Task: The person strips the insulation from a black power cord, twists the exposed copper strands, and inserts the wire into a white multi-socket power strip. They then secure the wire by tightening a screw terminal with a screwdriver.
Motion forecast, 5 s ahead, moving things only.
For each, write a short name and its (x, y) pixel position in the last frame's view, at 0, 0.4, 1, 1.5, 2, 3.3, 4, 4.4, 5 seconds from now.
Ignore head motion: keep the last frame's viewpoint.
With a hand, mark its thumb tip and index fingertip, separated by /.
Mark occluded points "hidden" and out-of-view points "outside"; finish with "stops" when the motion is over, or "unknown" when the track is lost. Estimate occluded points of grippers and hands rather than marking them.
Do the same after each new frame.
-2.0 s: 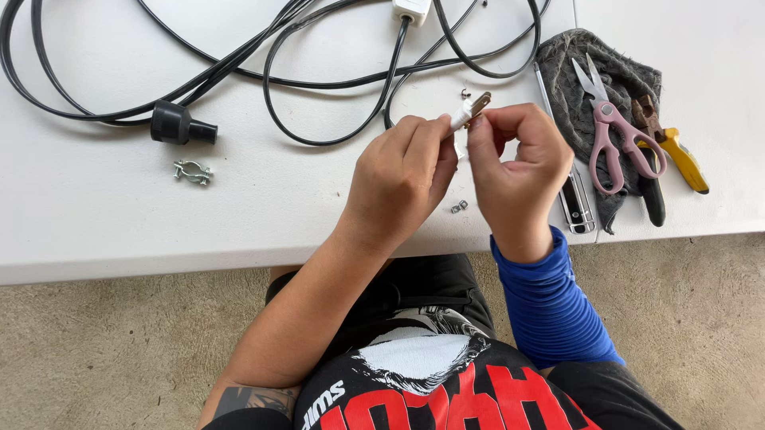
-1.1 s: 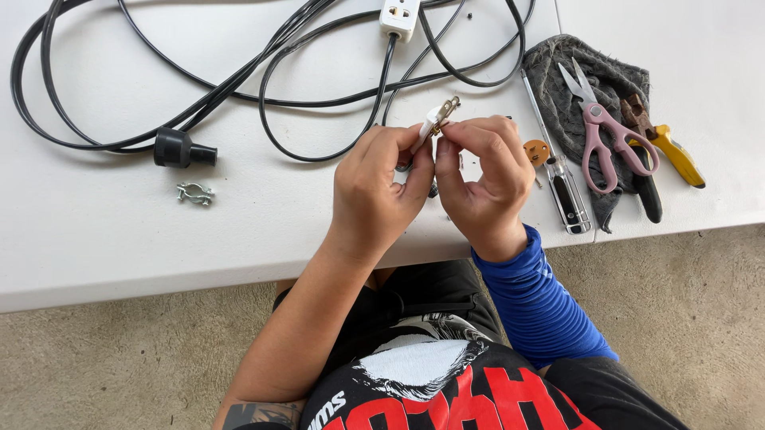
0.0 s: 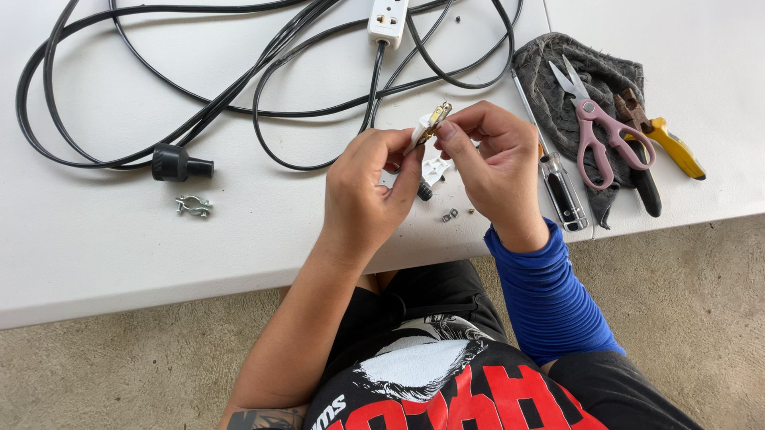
white plug half with brass prongs: (429, 124) (428, 123) (414, 118) (438, 131) (452, 145) (458, 149) (459, 151) (450, 150) (463, 159)
black power cord with stripped end: (422, 141) (421, 139) (416, 133) (435, 147) (446, 158) (454, 161) (453, 168) stops
left hand: (422, 149)/(415, 138) (419, 149)/(412, 139) (413, 140)/(409, 128) (428, 155)/(425, 143) (440, 169)/(437, 160) (442, 172)/(442, 162) (446, 174)/(444, 164) (437, 171)/(437, 159) (450, 176)/(449, 169)
right hand: (443, 128)/(440, 130) (446, 128)/(449, 124) (446, 128)/(446, 123) (474, 134)/(465, 127) (466, 154)/(464, 163) (491, 157)/(471, 177) (475, 178)/(476, 178) (471, 164)/(468, 160) (479, 165)/(468, 174)

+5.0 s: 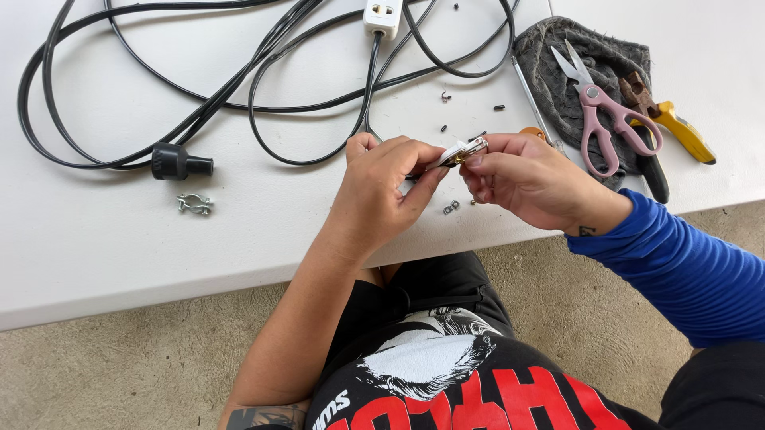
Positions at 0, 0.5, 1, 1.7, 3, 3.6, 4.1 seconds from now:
white plug half with brass prongs: (459, 154) (444, 144) (447, 145) (450, 141) (412, 118) (331, 152) hidden
black power cord with stripped end: (449, 166) (441, 163) (444, 160) (446, 160) (424, 150) (428, 152) (402, 153)
left hand: (446, 172)/(445, 165) (428, 164)/(430, 153) (436, 165)/(431, 155) (440, 161)/(435, 152) (411, 145)/(404, 131) (332, 170)/(320, 154) (397, 156)/(393, 137)
right hand: (477, 160)/(466, 169) (465, 172)/(468, 167) (461, 173)/(480, 135) (472, 165)/(477, 159) (440, 150)/(450, 143) (440, 134)/(442, 133) (427, 130)/(421, 132)

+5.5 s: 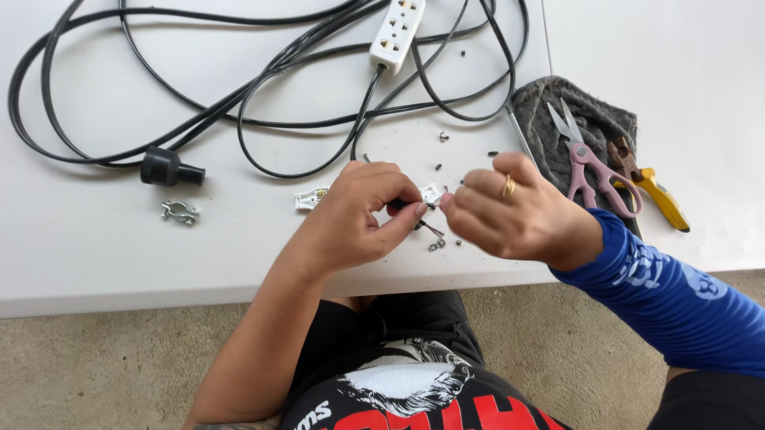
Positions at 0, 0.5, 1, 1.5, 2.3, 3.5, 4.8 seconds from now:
black power cord with stripped end: (421, 208) (425, 206) (425, 205) (431, 213) (401, 176) (393, 186) (382, 180)
left hand: (422, 211)/(413, 212) (424, 216)/(422, 212) (420, 210)/(412, 214) (429, 220)/(427, 216) (398, 179)/(397, 181) (394, 189)/(393, 193) (390, 185)/(388, 183)
right hand: (452, 206)/(452, 203) (450, 201)/(437, 219) (460, 211)/(467, 192) (442, 213)/(440, 231) (465, 120)/(428, 156) (406, 187)/(404, 190) (404, 169)/(407, 181)

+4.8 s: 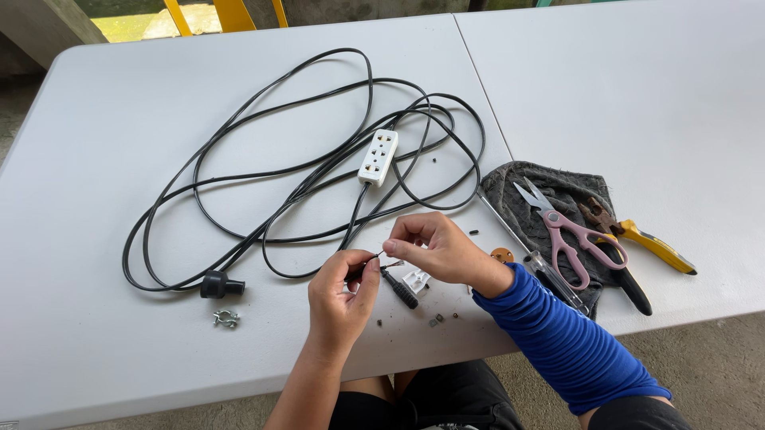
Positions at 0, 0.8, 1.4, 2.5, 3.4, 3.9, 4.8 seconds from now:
right hand: (387, 248)/(395, 257) (389, 250)/(387, 243) (408, 240)/(407, 260) (397, 248)/(402, 261) (399, 252)/(407, 271) (394, 257)/(395, 254) (407, 252)/(410, 265)

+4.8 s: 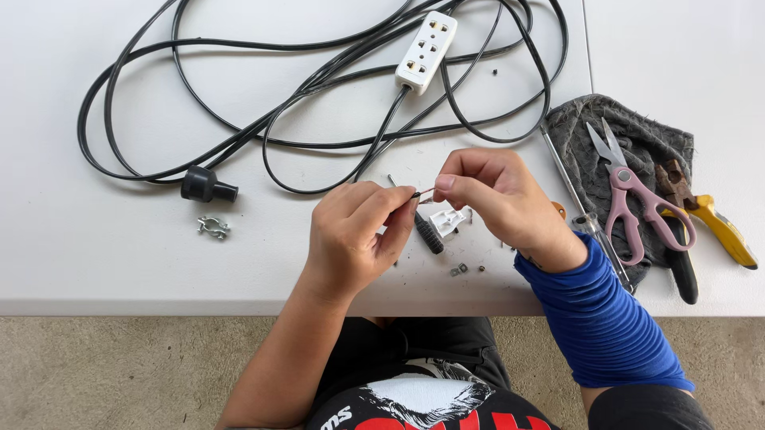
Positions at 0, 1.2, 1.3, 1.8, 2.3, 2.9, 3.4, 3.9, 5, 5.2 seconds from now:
black power cord with stripped end: (415, 195) (415, 201) (417, 201) (414, 200) (418, 202) (425, 202) stops
left hand: (415, 198)/(410, 198) (415, 202)/(411, 206) (419, 203)/(415, 205) (405, 202)/(407, 213) (422, 200)/(412, 198) (426, 203)/(418, 204) (430, 207)/(424, 209) (431, 209)/(421, 199) (429, 211)/(426, 202) (432, 213)/(427, 200)
right hand: (446, 183)/(442, 199) (453, 195)/(450, 188) (451, 197)/(448, 194) (441, 184)/(449, 185) (433, 212)/(430, 195) (436, 203)/(438, 192) (444, 199)/(445, 196) (445, 196)/(449, 195) (451, 190)/(448, 186) (450, 190)/(451, 184)

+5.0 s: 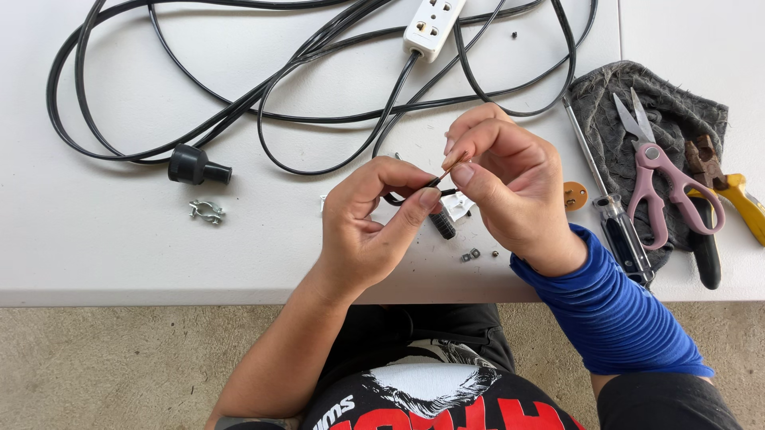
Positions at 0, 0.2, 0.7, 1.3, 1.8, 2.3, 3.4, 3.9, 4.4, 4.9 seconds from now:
black power cord with stripped end: (433, 183) (433, 183) (430, 184) (425, 190) (430, 184) (428, 185) (428, 181) (426, 181) (415, 180) (433, 183)
left hand: (433, 196)/(430, 186) (436, 198)/(431, 184) (428, 191)/(426, 180) (424, 186)/(417, 186) (429, 183)/(422, 186) (429, 185)/(422, 183) (424, 178)/(422, 181) (428, 181)/(423, 183) (411, 177)/(408, 182) (430, 184)/(426, 190)
right hand: (458, 172)/(454, 168) (457, 173)/(458, 165) (451, 175)/(451, 167) (442, 193)/(444, 185) (443, 185)/(443, 174) (444, 197)/(443, 178) (450, 178)/(445, 179) (439, 186)/(441, 180) (490, 134)/(488, 148) (453, 188)/(450, 180)

